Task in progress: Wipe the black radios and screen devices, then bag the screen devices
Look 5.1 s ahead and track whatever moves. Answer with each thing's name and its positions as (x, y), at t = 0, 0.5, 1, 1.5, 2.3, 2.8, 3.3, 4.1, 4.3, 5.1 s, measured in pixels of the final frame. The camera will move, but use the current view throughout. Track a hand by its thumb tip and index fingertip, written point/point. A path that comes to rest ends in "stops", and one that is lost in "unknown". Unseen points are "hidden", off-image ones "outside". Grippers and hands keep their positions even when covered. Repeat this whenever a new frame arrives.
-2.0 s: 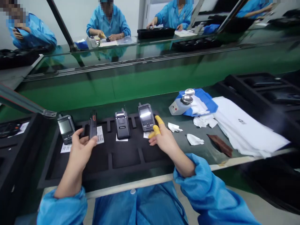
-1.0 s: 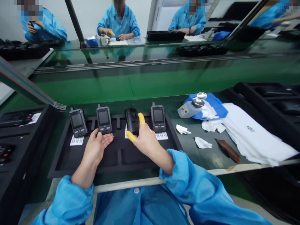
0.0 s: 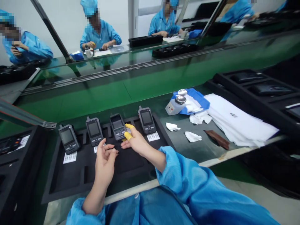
small white wiping cloth: (193, 136) (193, 136) (189, 127) (143, 114) (151, 130) (146, 133) (117, 122) (115, 124) (124, 125) (113, 125)
left hand: (116, 148)/(107, 139) (125, 145)/(118, 135) (122, 139)/(119, 128) (159, 151)/(157, 139) (160, 149)/(157, 138) (158, 149)/(160, 144) (130, 154)/(129, 146) (133, 154)/(130, 147) stops
right hand: (126, 133)/(125, 125) (154, 135)/(148, 126) (196, 130)/(188, 128) (149, 116)/(145, 118) (158, 126)/(151, 128) (152, 134)/(150, 136) (124, 120)/(121, 123) (120, 126)/(120, 127) (126, 127)/(124, 128) (117, 128)/(118, 129)

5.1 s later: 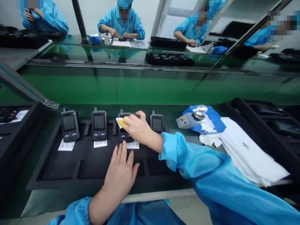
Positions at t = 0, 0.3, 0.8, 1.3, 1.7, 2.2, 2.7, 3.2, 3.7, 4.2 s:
small white wiping cloth: (120, 122) (121, 137) (126, 140) (96, 117) (96, 115) (97, 120) (105, 119) (85, 124) (67, 136) (65, 118)
left hand: (135, 161)/(131, 151) (136, 162)/(131, 149) (135, 162)/(133, 150) (100, 158)/(105, 155) (102, 157)/(106, 157) (106, 157)/(107, 156) (104, 158)/(107, 155) (81, 157)/(87, 157) (77, 154)/(83, 152) (77, 153)/(83, 154)
right hand: (124, 127)/(124, 128) (126, 140)/(124, 139) (132, 140)/(128, 140) (100, 120)/(100, 121) (100, 119)/(102, 120) (102, 123)/(100, 124) (111, 125)/(105, 126) (92, 125)/(87, 128) (68, 132)/(75, 133) (69, 120)/(74, 123)

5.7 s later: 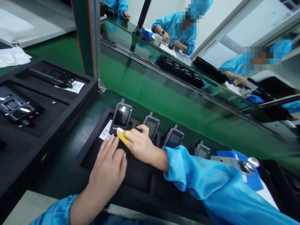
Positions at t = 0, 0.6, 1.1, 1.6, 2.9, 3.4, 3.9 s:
small white wiping cloth: (120, 131) (112, 141) (237, 175) (168, 138) (139, 152) (143, 142) (146, 133)
left hand: (122, 154)/(122, 155) (120, 157)/(117, 172) (127, 158)/(118, 172) (124, 152)/(124, 146) (133, 156)/(130, 150) (206, 188)/(206, 187) unknown
right hand: (124, 138)/(122, 139) (116, 145)/(116, 145) (253, 192)/(233, 181) (182, 144)/(166, 138) (142, 149)/(135, 146) unknown

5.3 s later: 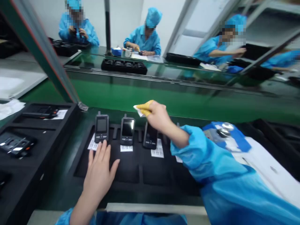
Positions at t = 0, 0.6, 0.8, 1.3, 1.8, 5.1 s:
small white wiping cloth: (139, 111) (168, 116) (129, 121) (123, 125) (143, 124) (225, 173)
left hand: (115, 160)/(110, 147) (129, 162)/(127, 149) (136, 163)/(133, 149) stops
right hand: (141, 113)/(133, 110) (168, 116)/(163, 112) (137, 123)/(129, 122) (127, 130)/(125, 130) (150, 128)/(140, 127) (240, 191)/(233, 177)

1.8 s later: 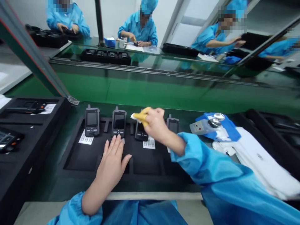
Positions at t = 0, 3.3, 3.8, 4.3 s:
small white wiping cloth: (134, 116) (213, 160) stops
right hand: (140, 120)/(131, 119) (225, 175)/(219, 163) (213, 170)/(213, 158) (209, 169)/(214, 158)

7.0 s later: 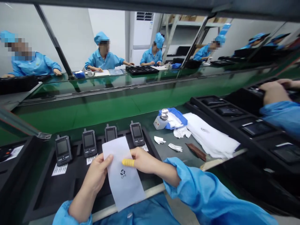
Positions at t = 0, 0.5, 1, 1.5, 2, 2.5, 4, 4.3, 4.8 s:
black handheld screen device: (137, 134) (137, 133) (141, 123) (128, 134) (131, 134) (132, 138) (132, 131) (131, 132) (135, 137)
left hand: (113, 153)/(115, 151) (121, 151)/(118, 154) (122, 156)/(116, 154) (122, 158)/(117, 156) (121, 157)/(116, 157) (120, 154)/(121, 157) (120, 154)/(121, 153) stops
right hand: (119, 160)/(122, 161) (129, 122)/(132, 124) (142, 107)/(143, 107) (131, 114)/(134, 113) (135, 115)/(138, 115) (136, 119)/(138, 118) (139, 112)/(142, 112) (140, 110)/(142, 110) (140, 116)/(141, 115)

